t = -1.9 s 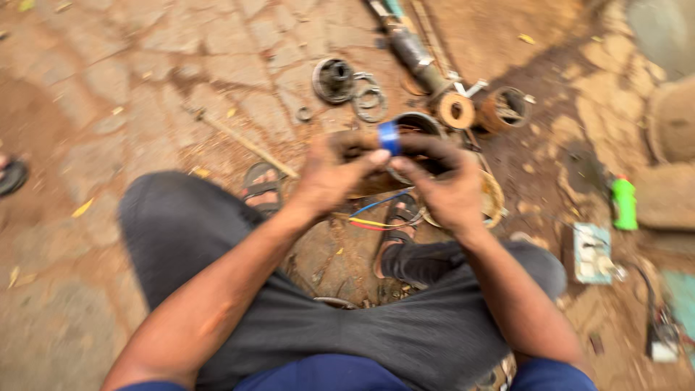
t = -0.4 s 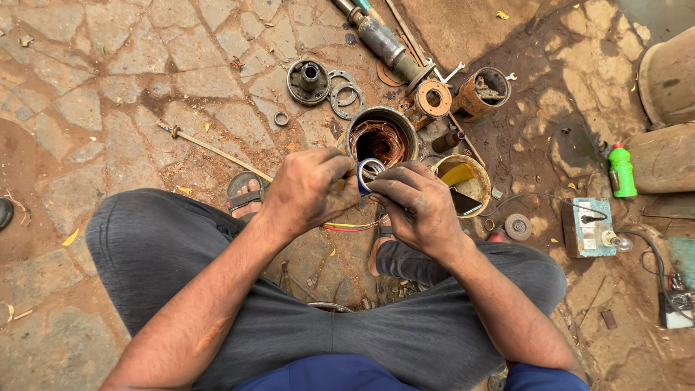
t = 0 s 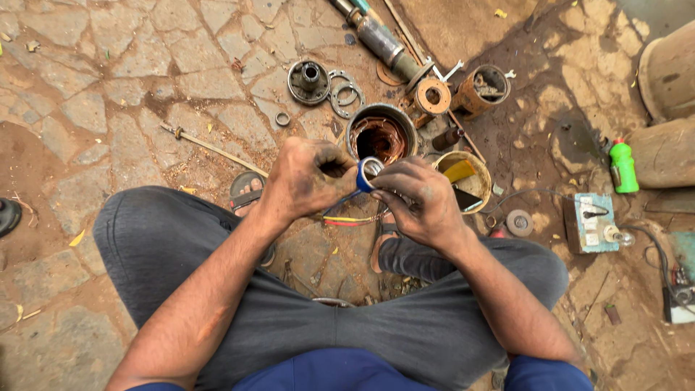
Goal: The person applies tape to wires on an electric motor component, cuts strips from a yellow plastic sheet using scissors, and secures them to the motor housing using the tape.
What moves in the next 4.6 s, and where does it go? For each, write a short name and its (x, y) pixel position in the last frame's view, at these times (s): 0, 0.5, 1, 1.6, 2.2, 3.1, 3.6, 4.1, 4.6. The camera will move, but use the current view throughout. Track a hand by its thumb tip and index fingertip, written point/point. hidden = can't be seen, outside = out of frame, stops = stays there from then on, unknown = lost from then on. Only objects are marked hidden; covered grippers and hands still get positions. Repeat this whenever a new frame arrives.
blue tape roll: (369, 174) (436, 171) (398, 208) (411, 210) (364, 155) (373, 156) (370, 171) (364, 169) hidden
blue, yellow and red motor wires: (345, 217) (357, 209) (344, 171) (365, 157) (356, 153) (348, 146) (351, 152) stops
left hand: (358, 173)/(351, 165) (339, 213)/(333, 197) (326, 141)/(320, 138) (366, 189)/(372, 163) (349, 136)/(348, 141) (353, 160)/(361, 151) (357, 170)/(360, 168) (357, 171)/(354, 168) (357, 177)/(357, 177)
right hand: (375, 197)/(375, 183) (449, 185)/(440, 161) (410, 221)/(383, 183) (428, 203)/(378, 159) (370, 162)/(367, 146) (391, 184)/(367, 157) (368, 186)/(365, 162) (371, 160)/(359, 148) (354, 160)/(355, 142)

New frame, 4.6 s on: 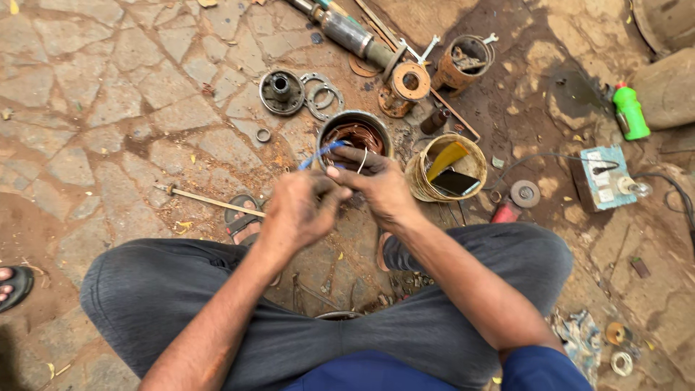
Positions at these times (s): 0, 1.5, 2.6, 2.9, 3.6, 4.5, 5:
blue tape roll: hidden (357, 189) (343, 169) (342, 158) (358, 186) (386, 191) (382, 194)
left hand: (343, 193)/(343, 193) (328, 190)/(335, 189) (326, 179)/(327, 174) (328, 183)/(332, 173) (336, 185)/(337, 173) (342, 175)/(342, 169) (314, 199)/(319, 196)
right hand: (338, 175)/(337, 154) (356, 209)/(349, 179) (347, 170)/(353, 154) (344, 173)/(354, 165) (361, 198)/(349, 177) (409, 214)/(403, 197) (395, 218)/(390, 202)

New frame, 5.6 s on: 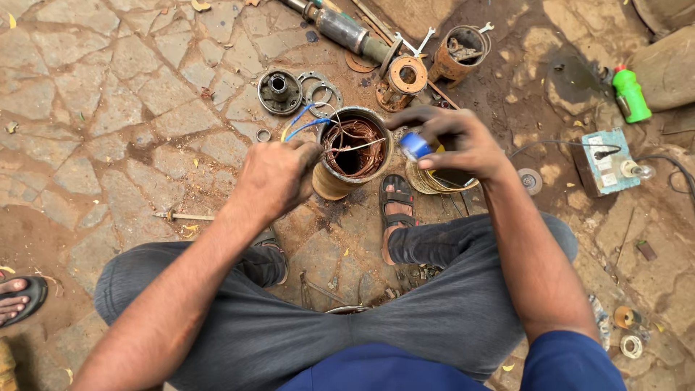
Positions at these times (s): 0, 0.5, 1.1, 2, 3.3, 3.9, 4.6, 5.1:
blue tape roll: (415, 148) (346, 181) (353, 188) (350, 197) (355, 189) (354, 185) (348, 190) (343, 171)
blue, yellow and red motor wires: (304, 130) (318, 158) (316, 154) (323, 156) (316, 163) (323, 165) (307, 164) (300, 150)
left hand: (310, 161)/(316, 155) (330, 177)/(335, 158) (338, 200)/(337, 183) (331, 186)/(339, 175) (337, 198)/(345, 188) (352, 211)/(350, 204) (339, 200)/(339, 198) (336, 192)/(336, 186)
right hand: (419, 180)/(414, 162) (354, 204)/(350, 193) (351, 206)/(354, 200) (353, 201)/(349, 163) (356, 206)/(354, 178) (352, 186)/(353, 166) (352, 199)/(344, 167) (353, 183)/(355, 162)

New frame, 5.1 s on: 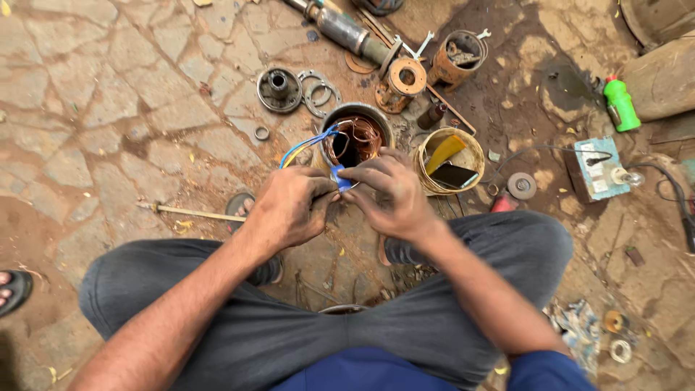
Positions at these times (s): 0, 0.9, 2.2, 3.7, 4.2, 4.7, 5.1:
blue tape roll: (341, 178) (350, 201) (343, 206) (425, 253) (420, 267) (440, 244) (440, 244)
blue, yellow and red motor wires: (298, 155) (291, 158) (281, 160) (389, 197) stops
yellow plastic sheet: (444, 152) (444, 152) (444, 152) (444, 152) (448, 131) (463, 129) (486, 90)
left hand: (333, 199)/(332, 193) (331, 202)/(337, 193) (326, 201)/(332, 191) (431, 118)/(406, 101) (428, 141)/(420, 132) (432, 141)/(436, 138) (441, 113)/(439, 101)
right hand: (350, 190)/(353, 170) (362, 209)/(357, 170) (359, 208)/(351, 184) (419, 269)/(418, 267) (413, 285)/(416, 275) (471, 188)/(477, 184) (482, 157)/(489, 152)

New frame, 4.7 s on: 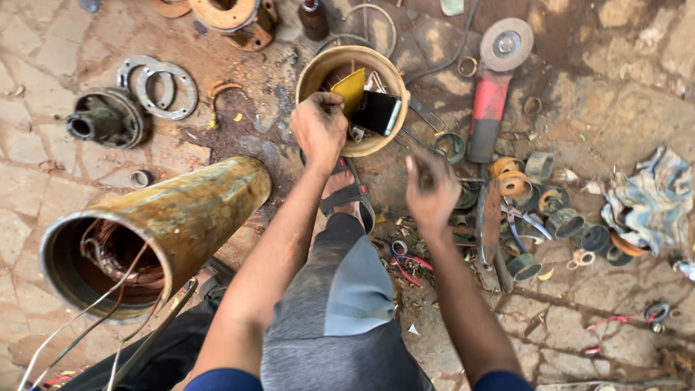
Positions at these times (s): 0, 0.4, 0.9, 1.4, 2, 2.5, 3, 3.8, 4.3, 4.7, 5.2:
yellow plastic sheet: (347, 91) (276, 115) (430, 373) outside outside outside outside outside outside outside (118, 383)
left hand: (331, 104)/(334, 97) (271, 135)/(251, 121) outside outside outside outside outside outside outside (136, 358)/(133, 350) (150, 320)/(146, 307)
right hand: (406, 162)/(413, 152) (396, 122)/(405, 107) (488, 279)/(461, 262) outside outside unknown

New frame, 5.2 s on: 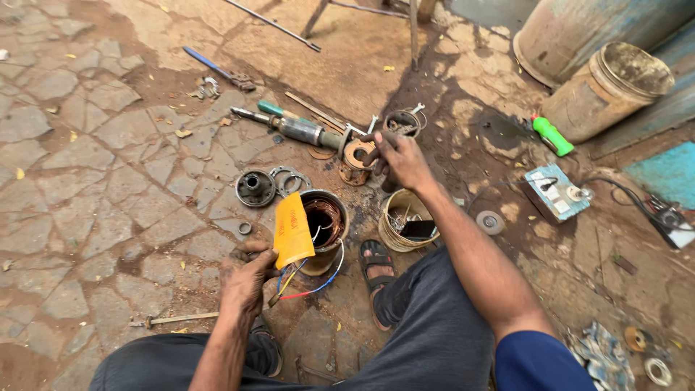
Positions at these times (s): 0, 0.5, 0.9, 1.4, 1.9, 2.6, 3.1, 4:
yellow plastic sheet: (292, 230) (210, 219) (215, 203) (228, 211) (232, 224) (247, 225) (241, 222) (242, 187)
left hand: (270, 249)/(267, 245) (245, 242)/(234, 228) (233, 240)/(220, 224) (239, 241)/(228, 225) (238, 249)/(228, 234) (249, 250)/(239, 234) (245, 244)/(235, 227) (262, 248)/(249, 220)
right hand: (377, 134)/(364, 138) (393, 125)/(378, 131) (399, 116)/(384, 125) (401, 115)/(384, 126) (404, 72)/(386, 75) (389, 97)/(382, 100) (392, 98)/(381, 99) (370, 95)/(357, 94)

